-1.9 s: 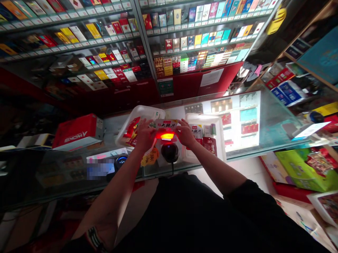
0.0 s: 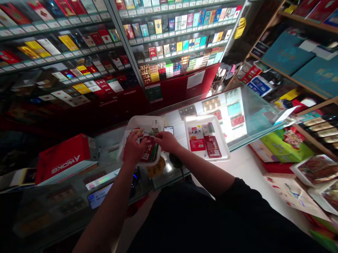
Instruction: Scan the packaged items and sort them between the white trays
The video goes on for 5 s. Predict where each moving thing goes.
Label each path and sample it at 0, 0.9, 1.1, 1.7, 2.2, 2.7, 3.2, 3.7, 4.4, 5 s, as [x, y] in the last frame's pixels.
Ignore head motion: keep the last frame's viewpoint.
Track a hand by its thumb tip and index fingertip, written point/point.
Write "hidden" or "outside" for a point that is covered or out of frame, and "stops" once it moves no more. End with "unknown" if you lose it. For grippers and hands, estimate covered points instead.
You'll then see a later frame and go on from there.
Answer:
red and white snack pouch: [196, 138] [197, 137] [197, 137] [195, 137] [198, 131] [191, 129] [175, 133] [170, 136] [163, 135] [142, 144]
left hand: [145, 138]/[144, 136] [197, 144]/[196, 139] [202, 146]/[200, 139] [200, 144]/[198, 138] [193, 133]/[190, 130] [186, 132]/[187, 133] [169, 136]/[171, 136] [163, 142]/[165, 141] [154, 140]/[156, 140] [132, 145]/[133, 147]
right hand: [155, 139]/[153, 141] [204, 133]/[203, 133] [204, 135]/[203, 135] [200, 135]/[199, 137] [207, 130]/[206, 132] [203, 130]/[202, 133] [186, 134]/[185, 137] [181, 138]/[179, 141] [172, 135]/[174, 140] [150, 144]/[150, 147]

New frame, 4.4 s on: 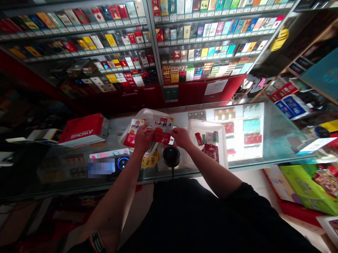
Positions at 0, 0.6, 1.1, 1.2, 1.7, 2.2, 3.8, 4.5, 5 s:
red and white snack pouch: [164, 131] [143, 134] [138, 134] [137, 135] [133, 133] stops
red snack stick: [200, 139] [200, 139] [200, 139] [200, 139] [200, 139] hidden [202, 140] [185, 130] [171, 133]
left hand: [152, 132]/[154, 133] [133, 132]/[134, 134] [129, 134]/[129, 134] [129, 133]/[129, 133] [147, 128]/[145, 125] [179, 130]/[179, 125] [202, 137]/[200, 137] [182, 132]/[182, 126] [167, 140]/[163, 130]
right hand: [171, 133]/[171, 138] [149, 135]/[148, 138] [141, 135]/[141, 138] [142, 135]/[143, 138] [155, 131]/[156, 135] [184, 131]/[183, 131] [201, 144]/[202, 143] [191, 141]/[191, 132] [173, 146]/[176, 134]

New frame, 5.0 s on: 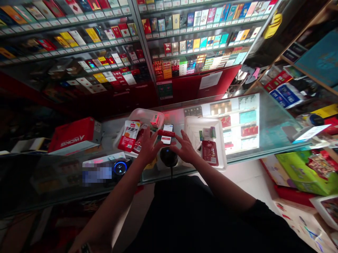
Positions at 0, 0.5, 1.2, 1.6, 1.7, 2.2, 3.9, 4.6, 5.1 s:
red snack stick: [167, 134] [165, 138] [151, 129] [150, 127] [152, 129] hidden [151, 128] stops
green snack stick: [213, 132] [213, 132] [213, 132] [213, 132] [213, 132] [213, 132] [211, 131] [185, 135] [174, 141]
left hand: [162, 141]/[158, 131] [161, 146]/[157, 136] [146, 132]/[141, 125] [147, 128]/[141, 123] [148, 129]/[142, 123] [165, 127]/[159, 117] [211, 126]/[209, 127] [180, 131]/[179, 130] [168, 135]/[168, 136]
right hand: [170, 147]/[172, 134] [170, 148]/[171, 137] [152, 139]/[155, 129] [149, 137]/[154, 127] [150, 136]/[154, 126] [164, 134]/[170, 124] [210, 135]/[207, 138] [190, 139]/[192, 137] [179, 143]/[182, 139]

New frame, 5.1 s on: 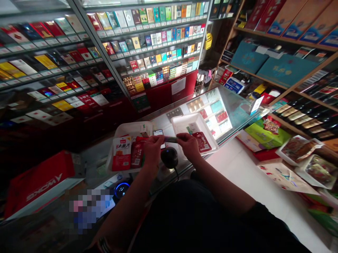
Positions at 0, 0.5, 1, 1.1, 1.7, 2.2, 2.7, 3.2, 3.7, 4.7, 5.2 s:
green snack stick: [171, 140] [167, 139] [165, 137] [164, 136] [162, 137] [159, 139] [161, 144] [148, 137] [140, 139] hidden hidden
left hand: [164, 135]/[163, 137] [160, 136]/[160, 136] [159, 138]/[158, 137] [158, 138]/[158, 136] [157, 140]/[158, 137] [155, 148]/[154, 141] [155, 150]/[154, 143] [144, 144]/[142, 138] [133, 140]/[132, 136] [174, 134]/[171, 127] [198, 140]/[198, 138]
right hand: [176, 139]/[177, 135] [172, 138]/[174, 139] [171, 130]/[174, 135] [171, 131]/[173, 135] [170, 135]/[169, 135] [168, 140]/[165, 137] [169, 143]/[166, 140] [158, 138]/[155, 135] [145, 140]/[145, 138] [180, 130]/[179, 129] unknown

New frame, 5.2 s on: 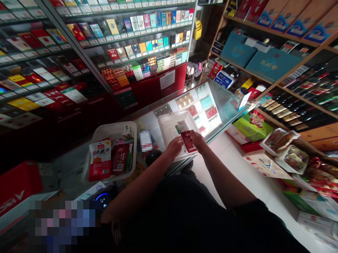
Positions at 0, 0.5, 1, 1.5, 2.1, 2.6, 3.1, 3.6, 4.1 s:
dark red snack pouch: [189, 141] [188, 140] [188, 137] [182, 132] [167, 134] [166, 134] [167, 130] [154, 133] [150, 134]
left hand: [185, 142]/[186, 139] [188, 137]/[188, 141] [187, 133]/[191, 140] [176, 135]/[176, 137] [164, 137]/[164, 141] [171, 141]/[173, 142] [170, 140]/[171, 137] [148, 140]/[149, 141] [142, 143]/[144, 143]

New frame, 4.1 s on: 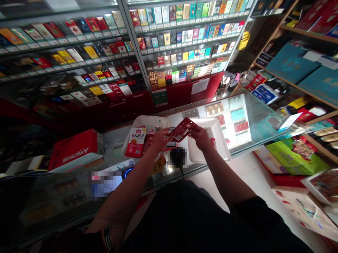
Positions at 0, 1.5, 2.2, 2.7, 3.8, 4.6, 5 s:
dark red snack pouch: [181, 130] [169, 132] [142, 145] [145, 145] [139, 139] stops
small pale snack packet: hidden hidden [194, 144] [194, 144] [209, 144] stops
left hand: [172, 136]/[174, 137] [155, 134]/[158, 133] [126, 141]/[129, 139] [134, 138]/[136, 138] [204, 144]/[207, 145] [169, 140]/[173, 137] [169, 141]/[172, 130]
right hand: [189, 131]/[188, 128] [180, 135]/[180, 133] [152, 142]/[151, 143] [153, 142]/[153, 143] [207, 140]/[205, 140] [208, 143]/[207, 145] [207, 143]/[206, 144]

